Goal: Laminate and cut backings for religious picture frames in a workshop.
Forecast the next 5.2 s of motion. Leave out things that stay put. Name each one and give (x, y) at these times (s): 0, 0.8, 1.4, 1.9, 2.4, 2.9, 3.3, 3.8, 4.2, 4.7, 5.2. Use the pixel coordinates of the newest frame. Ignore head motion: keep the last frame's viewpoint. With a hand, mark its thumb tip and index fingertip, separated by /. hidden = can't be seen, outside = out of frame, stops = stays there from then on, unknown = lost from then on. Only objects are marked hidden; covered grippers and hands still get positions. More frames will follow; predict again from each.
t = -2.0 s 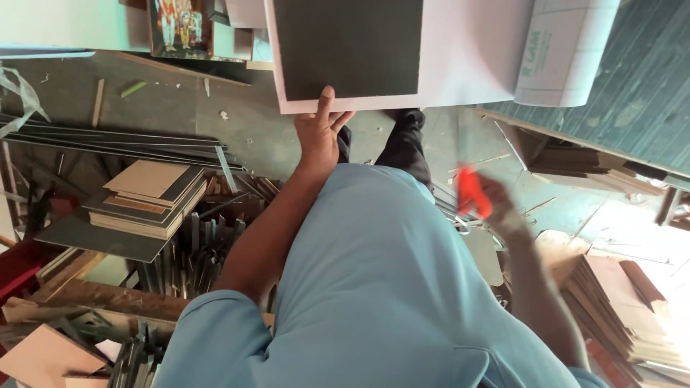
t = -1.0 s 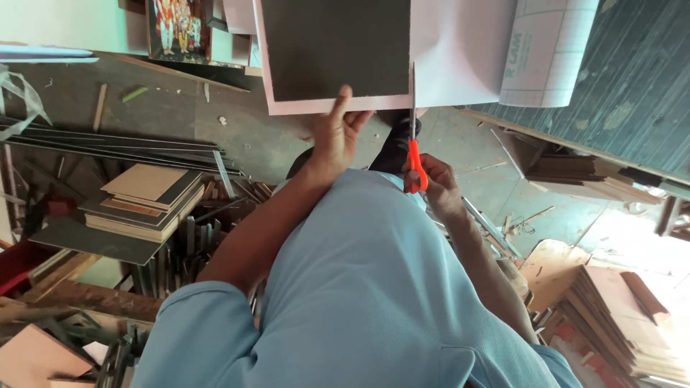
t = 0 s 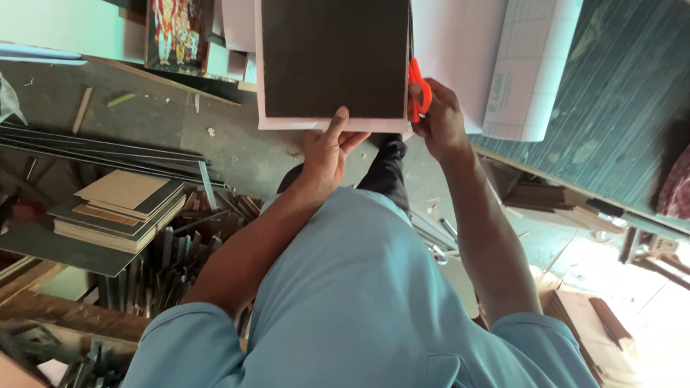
orange-handled scissors: (415, 67) (433, 14) (597, 111) (578, 143) (584, 125) stops
roll of laminating film: (528, 67) (528, 67) (528, 67) (528, 67) (528, 67) (528, 67) (528, 67) (528, 67) (528, 67) (482, 40) (485, 16)
black-backed picture board: (335, 50) (333, 28) (346, 36) (332, 51) (342, 46) (342, 46) (342, 46) (342, 46) (342, 46) (342, 46) hidden
black-backed picture board: hidden outside outside outside outside outside outside outside outside outside (292, 32)
left hand: (343, 111)/(350, 120) (335, 113)/(341, 118) (343, 119)/(345, 127) (338, 140)/(345, 151) (655, 30)/(634, 21) (673, 22)/outside (670, 29)/(649, 17) (649, 18)/(637, 8) (483, 35)/outside (291, 22)/(274, 56) (236, 41)/(233, 63)
right hand: (417, 83)/(409, 96) (425, 32)/(422, 40) (586, 109)/(579, 115) (563, 163)/(570, 158) outside outside outside outside outside (637, 111)/(645, 113) (341, 100)/(310, 80)

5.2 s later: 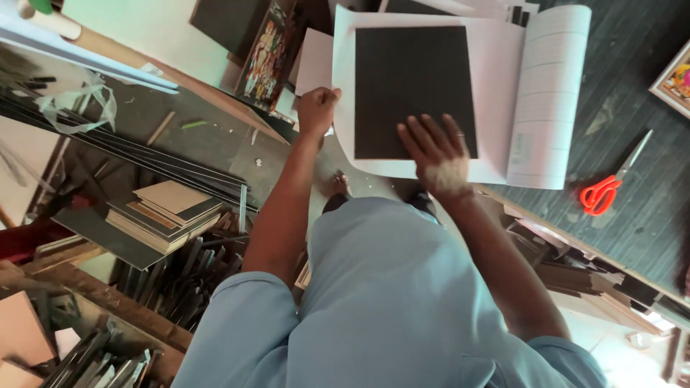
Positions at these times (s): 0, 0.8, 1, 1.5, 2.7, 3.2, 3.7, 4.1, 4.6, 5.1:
orange-handled scissors: (613, 180) (613, 180) (613, 180) (613, 180) (634, 155) (622, 167) (623, 163) (614, 167) (525, 219) (503, 168)
roll of laminating film: (548, 97) (580, 90) (577, 89) (584, 91) (583, 117) (578, 137) stops
black-backed picture board: (414, 93) (398, 86) (396, 84) (394, 86) (377, 77) (396, 96) (396, 101) (392, 98) (398, 98) (411, 88)
left hand: (340, 91)/(333, 107) (343, 94)/(341, 104) (342, 92)/(341, 101) (342, 96)/(339, 104) (347, 131)/(350, 139) (367, 125)/(369, 126) (366, 125)/(369, 125) (363, 125)/(367, 125) (368, 126)/(369, 127) (377, 122)/(381, 122)
right hand: (424, 144)/(404, 126) (430, 129)/(453, 94) (429, 128)/(452, 93) (428, 128)/(454, 92) (596, 185)/(626, 174) (591, 181)/(605, 178) (621, 185)/(619, 186) (600, 177)/(610, 181) (510, 226)/(519, 221) (496, 179)/(514, 162)

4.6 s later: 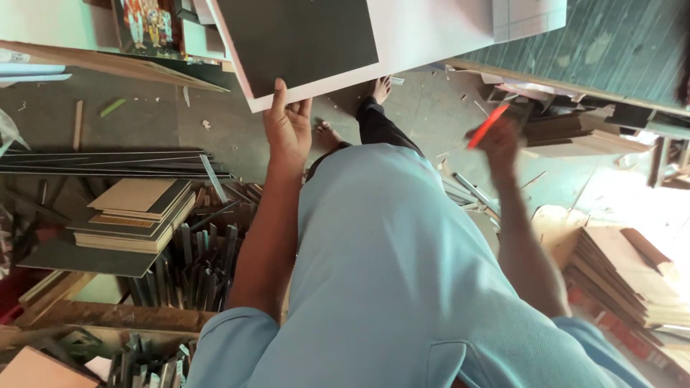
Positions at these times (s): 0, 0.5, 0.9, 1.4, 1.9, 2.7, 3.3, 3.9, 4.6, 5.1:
orange-handled scissors: (492, 122) (450, 70) (449, 61) (406, 105) (389, 125) (439, 97) (429, 127) (425, 145) (405, 145) (401, 134)
black-backed picture board: (299, 34) (311, 13) outside outside (305, 12) (301, 22) (306, 26) (288, 39) (293, 50) (291, 45)
left hand: (278, 85)/(281, 84) (285, 77)/(293, 72) (282, 77)/(294, 74) (279, 81)/(294, 76) (280, 85)/(291, 82) (279, 89)/(289, 87) (285, 92)/(288, 91) (278, 86)/(282, 79) stops
right hand: (478, 134)/(486, 124) (449, 83)/(464, 57) (449, 76)/(468, 50) (413, 126)/(422, 106) (398, 145)/(404, 123) (444, 120)/(454, 100) (439, 146)/(442, 129) (434, 175)/(423, 164) (419, 177)/(401, 165) (417, 168)/(394, 155)

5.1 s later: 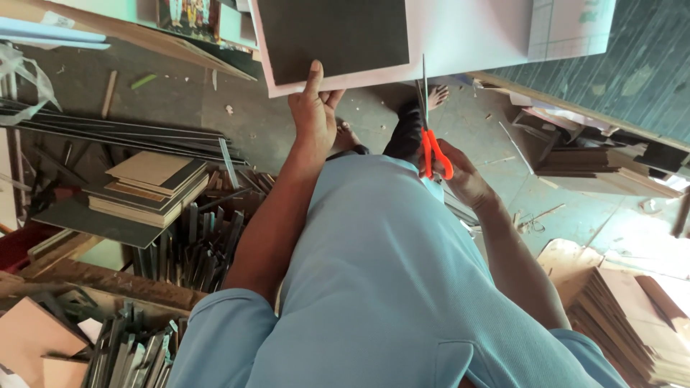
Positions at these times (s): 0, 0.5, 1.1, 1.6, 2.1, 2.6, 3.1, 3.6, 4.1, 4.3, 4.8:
orange-handled scissors: (428, 134) (423, 114) (425, 90) (426, 67) (423, 21) outside (638, 90) (674, 96) (668, 107) stops
roll of laminating film: (570, 27) (570, 27) (570, 27) (570, 27) (570, 27) (570, 27) (570, 27) (570, 27) (570, 27) (570, 27) outside
black-backed picture board: (335, 31) (337, 20) (352, 27) (346, 21) (341, 1) outside (356, 50) outside stops
left hand: (316, 67)/(317, 68) (317, 65)/(314, 61) (319, 66)/(315, 62) (315, 63)/(312, 59) (313, 57)/(314, 55) (306, 56)/(305, 54) (333, 66)/(329, 62) (335, 101)/(347, 123) (493, 22)/outside (481, 24)/outside (403, 6)/(384, 30)
right hand: (439, 168)/(417, 154) (425, 144)/(414, 140) (421, 113)/(411, 113) (422, 88)/(413, 90) (421, 36)/(414, 50) outside (633, 90)/(629, 87) (623, 113)/(639, 115) outside outside outside

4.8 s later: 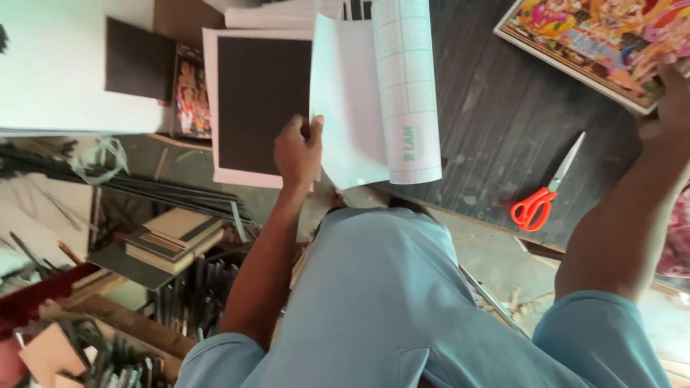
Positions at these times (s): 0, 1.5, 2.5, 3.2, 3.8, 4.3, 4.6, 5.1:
orange-handled scissors: (547, 192) (547, 192) (547, 192) (586, 176) (535, 189) (384, 232) (368, 245) (364, 214)
roll of laminating film: (408, 89) (400, 125) (441, 108) (436, 119) stops
black-backed picture board: (604, 32) (361, 101) (341, 94) (292, 99) (327, 102) (333, 110) (322, 110) (323, 108)
left hand: (320, 117)/(311, 131) (246, 122)/(250, 130) (255, 125)/(258, 134) (243, 178)/(246, 179) (242, 165)/(246, 165) (236, 143)/(237, 146) stops
right hand: (665, 62)/(655, 60) (334, 162)/(340, 134) (346, 151)/(358, 119) (571, 194)/(605, 194) (524, 194)/(522, 193) (375, 262)/(378, 245) (366, 275)/(362, 260) (362, 244)/(352, 231)

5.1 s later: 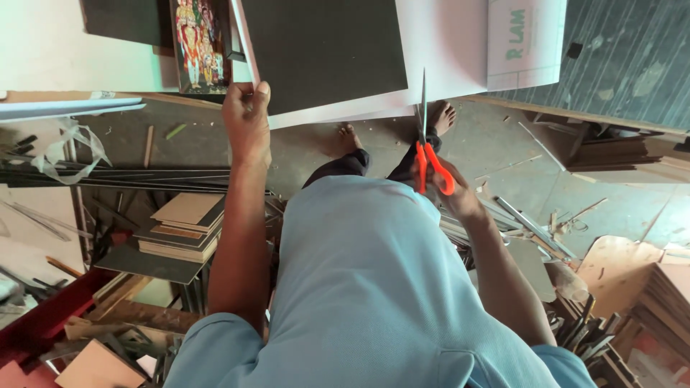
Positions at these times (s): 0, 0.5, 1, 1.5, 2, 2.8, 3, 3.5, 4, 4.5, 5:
orange-handled scissors: (426, 147) (412, 136) (401, 121) (395, 58) outside (637, 80) (628, 83) outside outside outside hidden
black-backed picture board: (326, 47) (326, 48) (318, 59) (318, 42) (315, 25) (276, 51) (266, 66) stops
left hand: (265, 83)/(261, 89) (268, 102)/(273, 94) (342, 100)/(342, 96) (340, 103)/(349, 103) (340, 106)/(347, 110) (353, 125)/(361, 144) (505, 51)/(500, 65) outside outside outside (419, 62)/(372, 24)
right hand: (439, 177)/(414, 169) (412, 168)/(406, 165) (406, 148)/(398, 150) (395, 75)/(391, 91) outside/(387, 11) (620, 107)/(637, 105) (616, 115)/(626, 113) outside outside outside (680, 106)/(676, 72)

